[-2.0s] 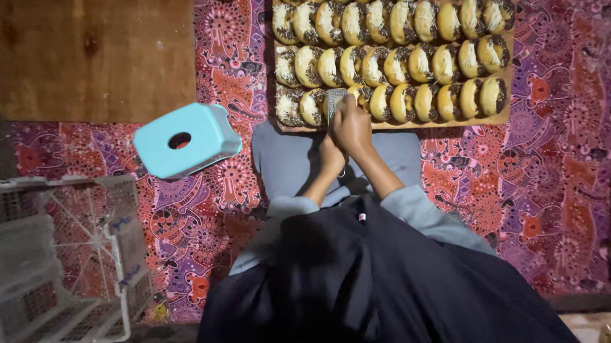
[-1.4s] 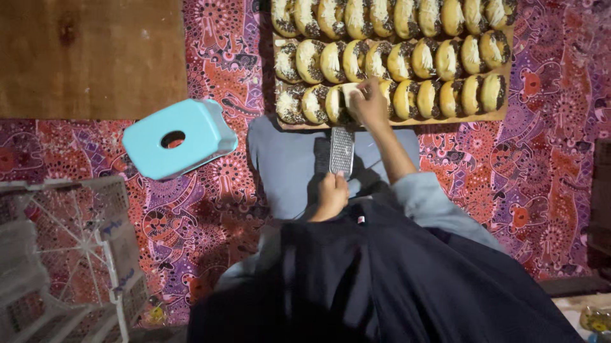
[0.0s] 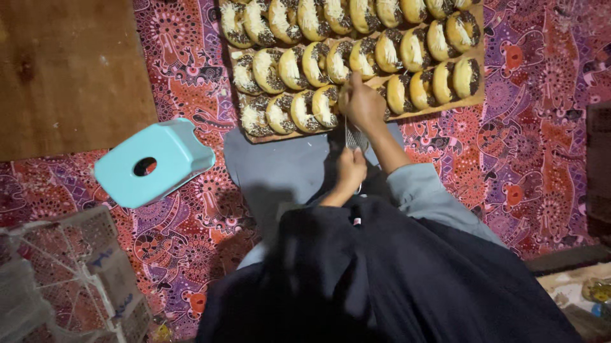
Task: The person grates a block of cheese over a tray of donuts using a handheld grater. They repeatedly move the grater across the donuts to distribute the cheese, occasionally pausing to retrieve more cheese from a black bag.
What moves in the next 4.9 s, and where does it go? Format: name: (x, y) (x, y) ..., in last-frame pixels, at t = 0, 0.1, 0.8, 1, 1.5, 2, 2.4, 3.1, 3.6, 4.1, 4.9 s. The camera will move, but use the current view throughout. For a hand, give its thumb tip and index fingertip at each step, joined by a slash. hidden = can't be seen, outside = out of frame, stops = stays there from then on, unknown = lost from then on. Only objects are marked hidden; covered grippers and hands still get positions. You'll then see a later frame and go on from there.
metal hand grater: (353, 136) (359, 153) (370, 140) (376, 164) (393, 98) (396, 145) (413, 101) (425, 136) (444, 89) (442, 143) (461, 84)
block of cheese: (355, 89) (359, 87) (382, 94) (389, 95) (410, 86) (433, 82) (432, 85) (483, 101) (462, 74) (454, 71) (489, 71)
left hand: (359, 150)/(358, 156) (360, 172)/(358, 180) (376, 157)/(371, 165) (373, 184)/(365, 191) (397, 129)/(395, 135) (394, 168)/(388, 177) (419, 130)/(414, 133) (421, 159)/(418, 169) (449, 120)/(444, 114) (439, 162)/(432, 166) (460, 115)/(456, 118)
right hand: (349, 90)/(355, 82) (365, 86)/(370, 78) (374, 100)/(379, 92) (395, 91)/(401, 87) (409, 97)/(419, 81) (440, 84)/(443, 76) (430, 96)/(436, 91) (485, 107)/(491, 97) (460, 84)/(465, 79) (456, 74)/(458, 68) (488, 81)/(492, 77)

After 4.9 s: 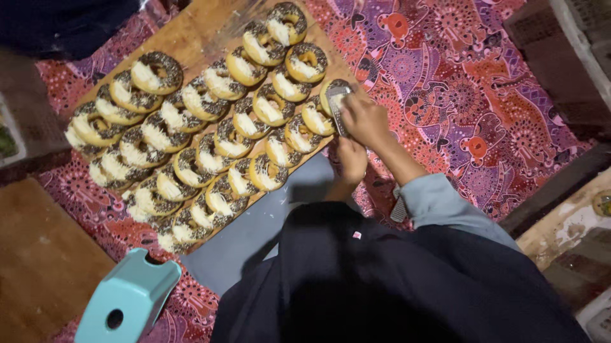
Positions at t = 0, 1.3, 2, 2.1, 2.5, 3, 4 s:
metal hand grater: (337, 107) (338, 110) (352, 156) (347, 144) (318, 147) (308, 163) (335, 112)
block of cheese: (339, 100) (353, 108) (360, 100) (369, 103) (386, 110) (364, 98) (340, 105)
left hand: (352, 135)/(352, 137) (350, 135)/(353, 139) (360, 183)/(359, 190) (357, 171)/(357, 178) (327, 169)/(334, 175) (315, 186)/(318, 191) (343, 141)/(346, 145)
right hand: (343, 109)/(346, 102) (355, 112)/(356, 102) (363, 97)/(362, 89) (373, 101)/(372, 93) (392, 105)/(387, 97) (368, 88)/(360, 88) (342, 110)/(344, 104)

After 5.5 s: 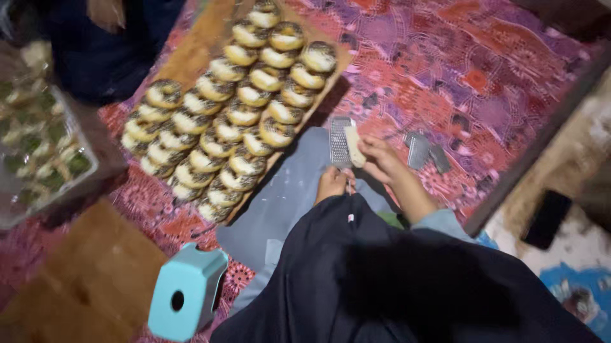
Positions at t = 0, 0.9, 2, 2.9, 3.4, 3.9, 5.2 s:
metal hand grater: (340, 143) (480, 290) (510, 331) (532, 321) (542, 310) (542, 310) hidden
block of cheese: (354, 146) (465, 299) (513, 340) (485, 306) (485, 301) (498, 273) hidden
black plastic bag: hidden (510, 325) (502, 307) (465, 293) (457, 287) (461, 262) (446, 163)
left hand: (348, 173)/(350, 175) (358, 191)/(355, 174) (518, 318)/(538, 319) (465, 285)/(465, 275) (472, 272)/(477, 272) (496, 267)/(497, 262) (481, 243)/(478, 225)
right hand: (362, 144)/(354, 141) (468, 299)/(464, 299) (507, 335)/(512, 340) (531, 329)/(527, 332) (497, 318)/(495, 312) (488, 279)/(491, 278) (488, 156)/(488, 145)

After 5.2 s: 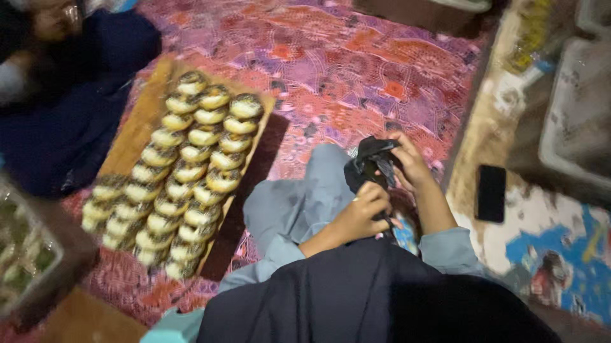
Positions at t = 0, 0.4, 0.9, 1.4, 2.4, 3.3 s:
black plastic bag: (370, 167) (345, 172) (325, 207) (332, 186) (341, 207) (338, 196)
left hand: (395, 227)/(385, 212) (358, 216)/(346, 208) (342, 207)/(318, 174) (348, 206)/(318, 170) (330, 186)/(329, 179) (310, 195)/(310, 191)
right hand: (391, 151)/(388, 141) (358, 122)/(357, 115) (328, 207)/(315, 195) (339, 165)/(333, 158) (338, 178)/(338, 174) (391, 189)/(385, 185)

